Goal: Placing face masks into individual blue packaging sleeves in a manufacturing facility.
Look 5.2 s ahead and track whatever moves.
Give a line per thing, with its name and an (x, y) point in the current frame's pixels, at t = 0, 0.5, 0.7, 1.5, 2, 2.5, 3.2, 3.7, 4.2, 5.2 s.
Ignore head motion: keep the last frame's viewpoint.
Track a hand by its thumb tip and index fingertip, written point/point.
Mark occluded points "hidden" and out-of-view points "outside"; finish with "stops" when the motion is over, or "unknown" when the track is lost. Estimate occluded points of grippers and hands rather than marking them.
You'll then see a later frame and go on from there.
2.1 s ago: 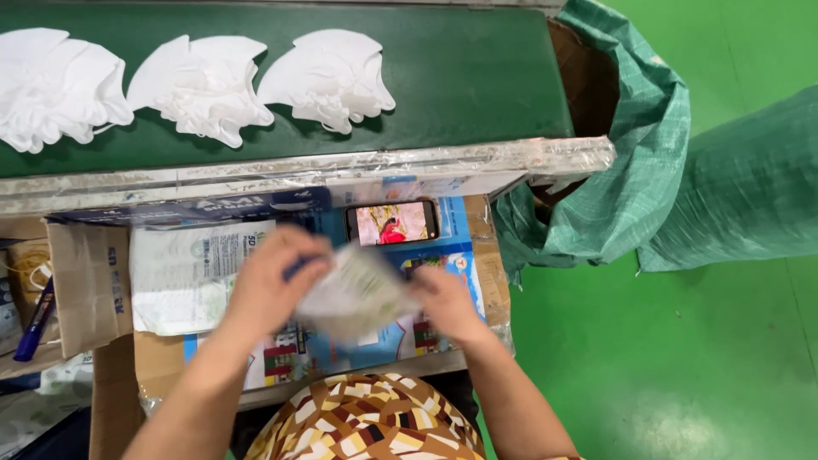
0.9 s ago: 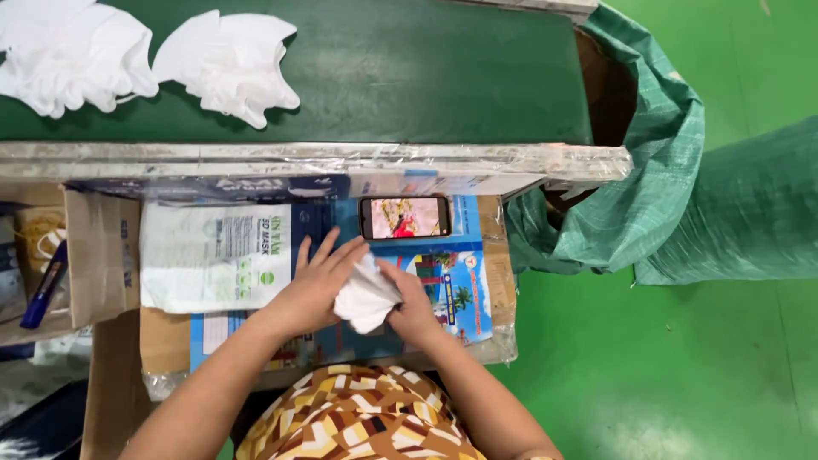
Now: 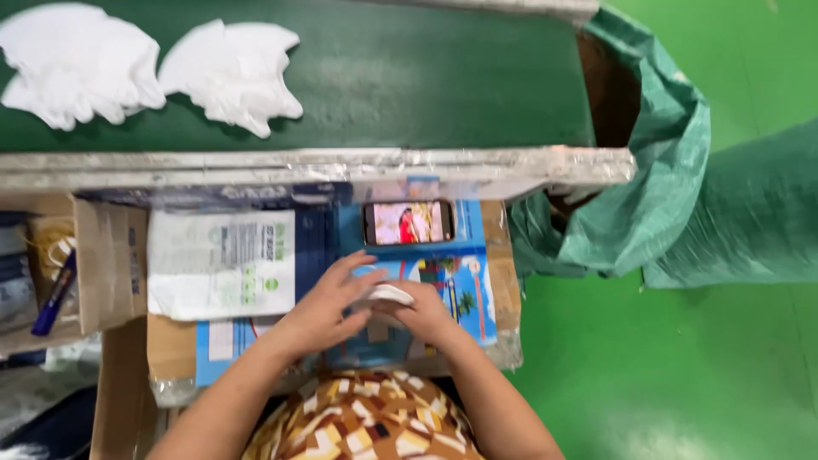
stack of white face masks: (390, 294) (389, 281) (370, 300) (359, 296) hidden hidden hidden hidden hidden hidden
stack of white face masks: (234, 73) (234, 73) (234, 73) (234, 73) (234, 73) (234, 73) (363, 62) (395, 239) (374, 287) (339, 343)
white and blue mask pouch: (234, 262) (234, 262) (220, 264) (306, 349) (313, 333) (319, 332) (535, 95) stops
white and blue mask pouch: hidden hidden hidden (211, 266) (211, 266) (211, 266) (211, 266) (211, 266) (211, 266) (274, 258)
left hand: (356, 301)/(371, 265) (310, 267)/(299, 243) (299, 249)/(290, 248) (335, 293)/(328, 278) (332, 285)/(327, 286) (341, 300)/(329, 300) (385, 113)/(374, 68) (356, 266)/(357, 228) (368, 316)/(381, 247) (319, 274)/(309, 274)
right hand: (381, 310)/(381, 291) (404, 301)/(396, 272) (384, 320)/(371, 299) (360, 323)/(353, 306) (364, 313)/(366, 291) (365, 304)/(370, 299) (430, 270)/(420, 254) (406, 267)/(411, 235) (366, 314)/(382, 260) (366, 325)/(362, 299)

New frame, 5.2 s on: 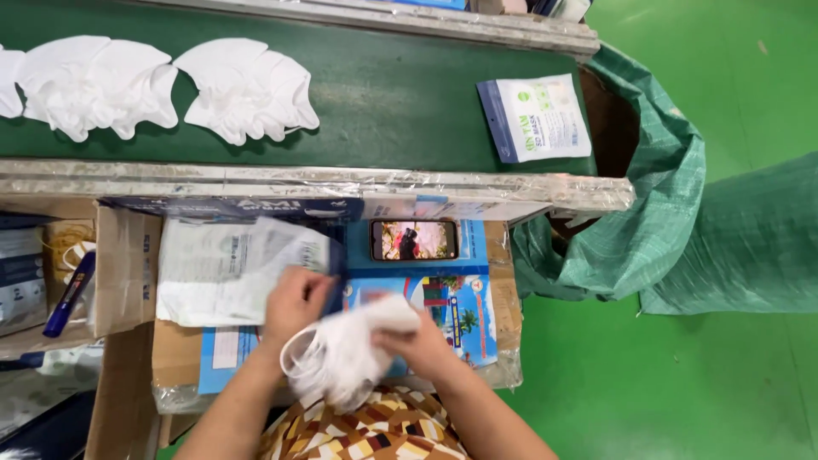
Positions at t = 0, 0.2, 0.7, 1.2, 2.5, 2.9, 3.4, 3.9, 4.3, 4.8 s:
stack of white face masks: (351, 348) (371, 310) (376, 299) hidden hidden hidden hidden hidden hidden hidden
stack of white face masks: (247, 89) (247, 89) (247, 89) (247, 89) (258, 63) (390, 286) (392, 307) (424, 361) (381, 310) (384, 304)
white and blue mask pouch: (291, 262) (327, 264) (349, 353) (372, 349) (540, 77) (540, 77) (540, 77) hidden hidden hidden
white and blue mask pouch: (211, 273) (211, 273) (211, 273) (211, 273) (211, 273) (211, 273) (211, 273) (211, 273) (240, 271) (333, 284)
left hand: (325, 281)/(315, 281) (342, 302)/(333, 303) (344, 292)/(343, 281) (359, 331)/(349, 323) (282, 111)/(265, 72) (362, 312)/(365, 265) (371, 331)/(383, 285) (324, 284)/(330, 258) (298, 269)/(289, 257) (334, 309)/(324, 311)
right hand: (370, 334)/(367, 307) (375, 300)/(379, 286) (373, 331)/(366, 312) (383, 339)/(376, 324) (423, 298)/(413, 283) (403, 305)/(407, 274) (378, 335)/(390, 289) (434, 350)/(418, 336) (395, 328)/(388, 299) (369, 301)/(371, 289)

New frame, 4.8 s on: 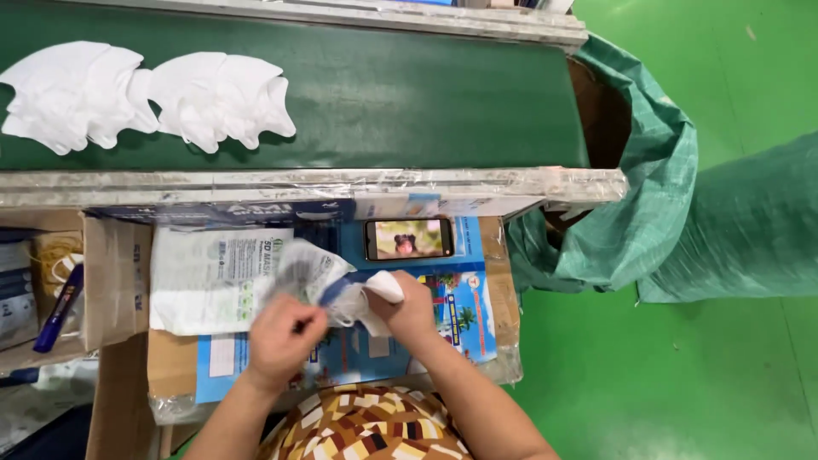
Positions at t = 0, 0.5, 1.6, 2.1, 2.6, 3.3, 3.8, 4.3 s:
stack of white face masks: (374, 299) (355, 299) hidden hidden hidden hidden hidden hidden
stack of white face masks: (220, 100) (220, 100) (220, 100) (220, 100) (216, 59) (373, 314) (380, 326) (411, 312)
white and blue mask pouch: (307, 281) (333, 347) (358, 328) (345, 268) (562, 57) stops
white and blue mask pouch: (220, 280) (220, 280) (220, 280) (220, 280) (220, 280) (220, 280) (220, 280) (234, 266)
left hand: (325, 307)/(315, 310) (324, 298)/(318, 283) (341, 328)/(333, 321) (292, 244)/(277, 217) (241, 102)/(224, 62) (359, 341)/(351, 270) (373, 339)/(379, 286) (301, 279)/(292, 252)
right hand: (362, 296)/(363, 284) (353, 336)/(345, 315) (358, 325)/(365, 318) (412, 281)/(408, 275) (405, 292)/(394, 285) (382, 328)/(389, 285) (366, 343)/(369, 313) (417, 312)/(415, 307)

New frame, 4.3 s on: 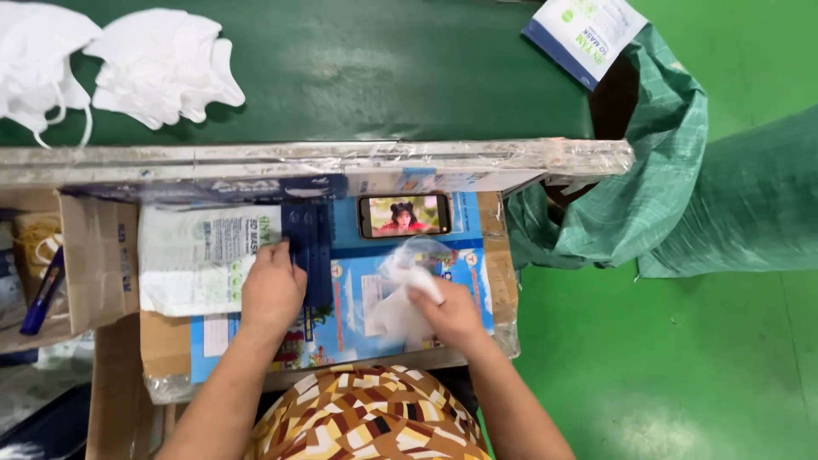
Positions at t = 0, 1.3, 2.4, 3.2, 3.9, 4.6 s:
stack of white face masks: (409, 300) (342, 304) hidden hidden hidden hidden
stack of white face masks: (164, 66) (164, 66) (164, 66) (164, 66) (187, 70) (354, 278)
white and blue mask pouch: (220, 258) (322, 340) (356, 333) (339, 324) (536, 47) (536, 47)
left hand: (295, 267)/(285, 240) (315, 290)/(308, 275) (333, 319)/(330, 309) (318, 314)/(313, 308) (262, 107)/(177, 36) (323, 304)/(303, 261)
right hand: (415, 299)/(413, 294) (342, 339)/(333, 316) (354, 318)/(364, 311) (372, 317)/(377, 309) (403, 275)/(395, 258) (385, 295)/(386, 267)

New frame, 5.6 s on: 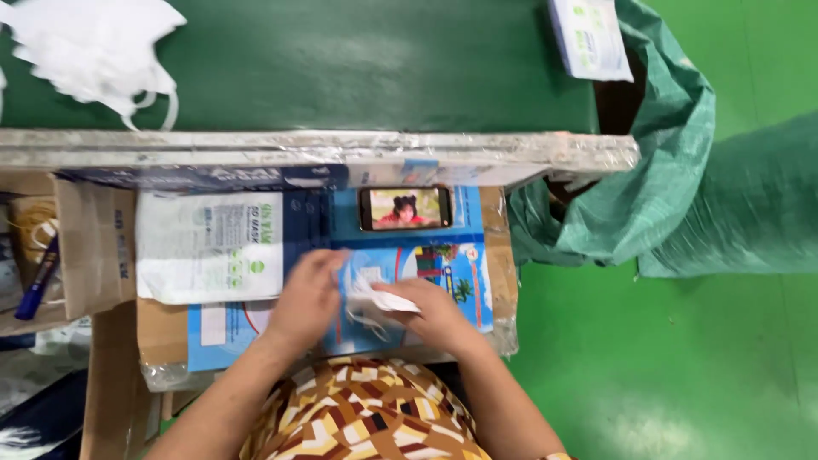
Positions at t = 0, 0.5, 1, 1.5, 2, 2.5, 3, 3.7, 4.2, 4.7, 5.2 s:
stack of white face masks: (381, 300) (377, 294) (375, 275) (356, 294) hidden hidden hidden hidden hidden hidden hidden
stack of white face masks: (97, 49) (97, 49) (97, 49) (97, 49) (97, 49) (97, 49) (97, 49) (278, 117) (383, 287) (385, 305) (400, 319)
white and blue mask pouch: (221, 245) (216, 253) (304, 257) (337, 332) (347, 311) (346, 323) (344, 278) (548, 40) stops
left hand: (331, 289)/(342, 251) (281, 246)/(270, 241) (325, 301)/(314, 300) (321, 284)/(317, 275) (332, 297)/(329, 289) (332, 309)/(334, 298) (287, 259)/(275, 238) (256, 164)/(261, 141) (349, 311)/(332, 240) (361, 313)/(378, 260) (328, 280)/(337, 251)
right hand: (394, 317)/(385, 298) (395, 307)/(384, 280) (355, 285)/(363, 270) (356, 322)/(346, 301) (360, 315)/(357, 288) (359, 308)/(365, 303) (412, 270)/(409, 271) (422, 288)/(419, 259) (388, 314)/(399, 269) (374, 319)/(382, 281) (410, 322)/(400, 304)

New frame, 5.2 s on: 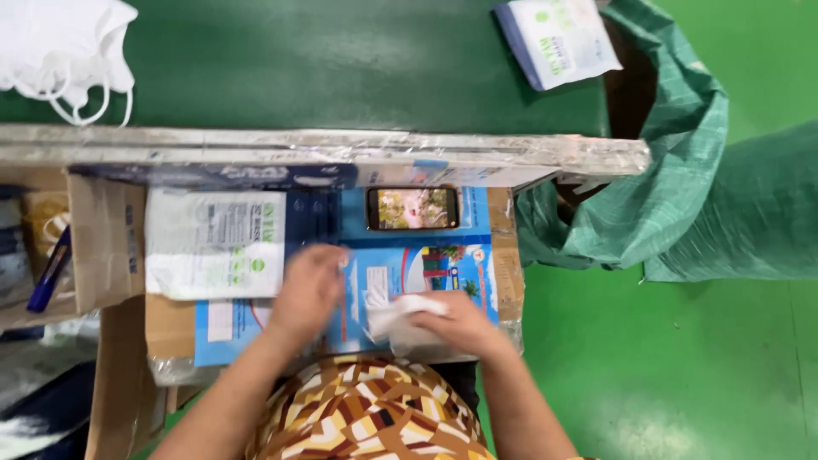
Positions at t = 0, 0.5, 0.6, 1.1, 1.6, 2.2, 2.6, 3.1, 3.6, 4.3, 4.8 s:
stack of white face masks: (406, 319) (393, 287) (391, 289) (348, 323) (364, 302) hidden hidden hidden hidden hidden hidden
stack of white face masks: (67, 46) (67, 46) (67, 46) (67, 46) (67, 46) (67, 46) (67, 46) (67, 46) (67, 46) (234, 35) (384, 281)
white and blue mask pouch: (226, 244) (227, 245) (228, 247) (292, 253) (333, 330) (343, 317) (356, 330) (355, 328) (348, 319) (537, 42) (537, 42)
left hand: (335, 278)/(344, 250) (296, 253)/(285, 230) (290, 252)/(281, 233) (329, 295)/(321, 287) (337, 288)/(331, 263) (333, 273)/(324, 279) (351, 312)/(351, 300) (343, 313)/(340, 303) (329, 297)/(328, 287) (226, 75)/(216, 48) (344, 311)/(323, 246)
right hand: (414, 323)/(405, 304) (410, 307)/(396, 279) (409, 311)/(387, 282) (362, 331)/(357, 294) (355, 327)/(348, 311) (353, 339)/(350, 317) (367, 311)/(359, 297) (365, 313)/(365, 308) (390, 305)/(395, 298) (391, 315)/(382, 298) (393, 304)/(395, 282)

